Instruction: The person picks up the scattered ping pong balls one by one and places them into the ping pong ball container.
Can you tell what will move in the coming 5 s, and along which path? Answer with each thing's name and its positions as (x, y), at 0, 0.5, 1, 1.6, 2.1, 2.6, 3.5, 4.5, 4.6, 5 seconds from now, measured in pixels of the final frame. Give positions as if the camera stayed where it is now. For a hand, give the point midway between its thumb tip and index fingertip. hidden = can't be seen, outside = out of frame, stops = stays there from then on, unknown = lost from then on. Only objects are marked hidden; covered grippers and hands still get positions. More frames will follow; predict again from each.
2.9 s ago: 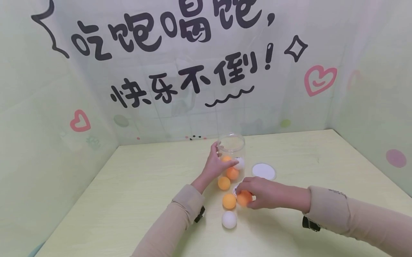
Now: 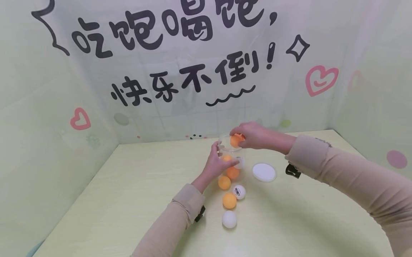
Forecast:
orange ping pong ball: (237, 141) (232, 151) stops
white ping pong ball with logo: (239, 192) (239, 192) (239, 192) (239, 192) (239, 192) (241, 191) (242, 190) (247, 181) (247, 180) (247, 173)
right hand: (230, 140) (233, 139) (239, 144) (238, 175) (236, 189) (234, 193) (234, 191) (239, 183) (239, 181) (239, 175)

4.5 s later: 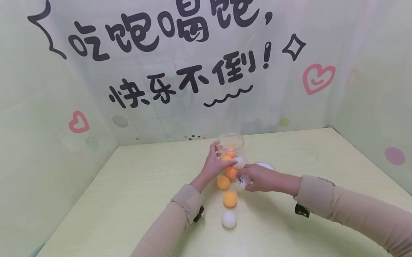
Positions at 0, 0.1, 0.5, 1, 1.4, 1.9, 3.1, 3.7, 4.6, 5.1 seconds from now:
white ping pong ball with logo: (244, 181) (244, 180) (245, 173) (244, 167) (241, 159) (237, 147) (236, 151) stops
right hand: (236, 183) (236, 182) (236, 175) (235, 168) (234, 161) (229, 149) (227, 142) (228, 165) (222, 213) (223, 219)

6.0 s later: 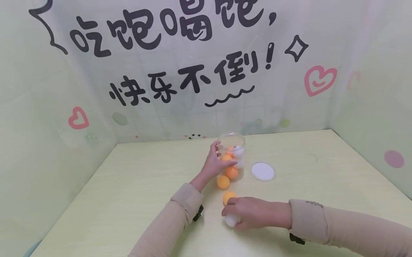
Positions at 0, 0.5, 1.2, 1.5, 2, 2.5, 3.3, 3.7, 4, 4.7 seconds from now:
plain white ping pong ball: (232, 219) (235, 216) (235, 221) (240, 219) (240, 219) (240, 219) (240, 219) (246, 222) (242, 226) (227, 216)
right hand: (226, 221) (228, 218) (229, 222) (225, 198) (230, 145) stops

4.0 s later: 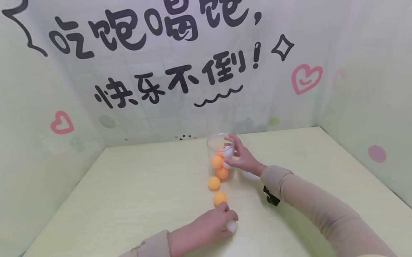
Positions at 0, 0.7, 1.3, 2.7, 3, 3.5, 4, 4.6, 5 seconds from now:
plain white ping pong ball: (230, 226) (215, 217) (198, 181) (214, 149) stops
left hand: (227, 227) (213, 217) (198, 180) (211, 136) (209, 139) (206, 151) (203, 154) (210, 181) (208, 182)

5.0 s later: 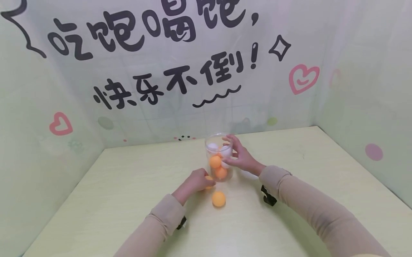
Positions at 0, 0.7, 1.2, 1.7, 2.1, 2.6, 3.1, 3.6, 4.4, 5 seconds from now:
orange ping pong ball: (209, 183) (200, 168) (193, 151) (195, 139) (208, 136) (223, 142) stops
left hand: (206, 182) (199, 167) (191, 148) (193, 136) (203, 134) (202, 137) (211, 167) (217, 202) (214, 208) (211, 194)

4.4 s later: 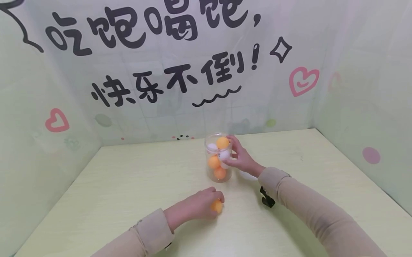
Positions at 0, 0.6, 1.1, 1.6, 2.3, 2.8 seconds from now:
orange ping pong ball: (216, 207) (213, 194) (208, 181) (208, 164) (212, 138) (217, 149)
left hand: (213, 208) (210, 194) (208, 182) (209, 165) (210, 138) (211, 136)

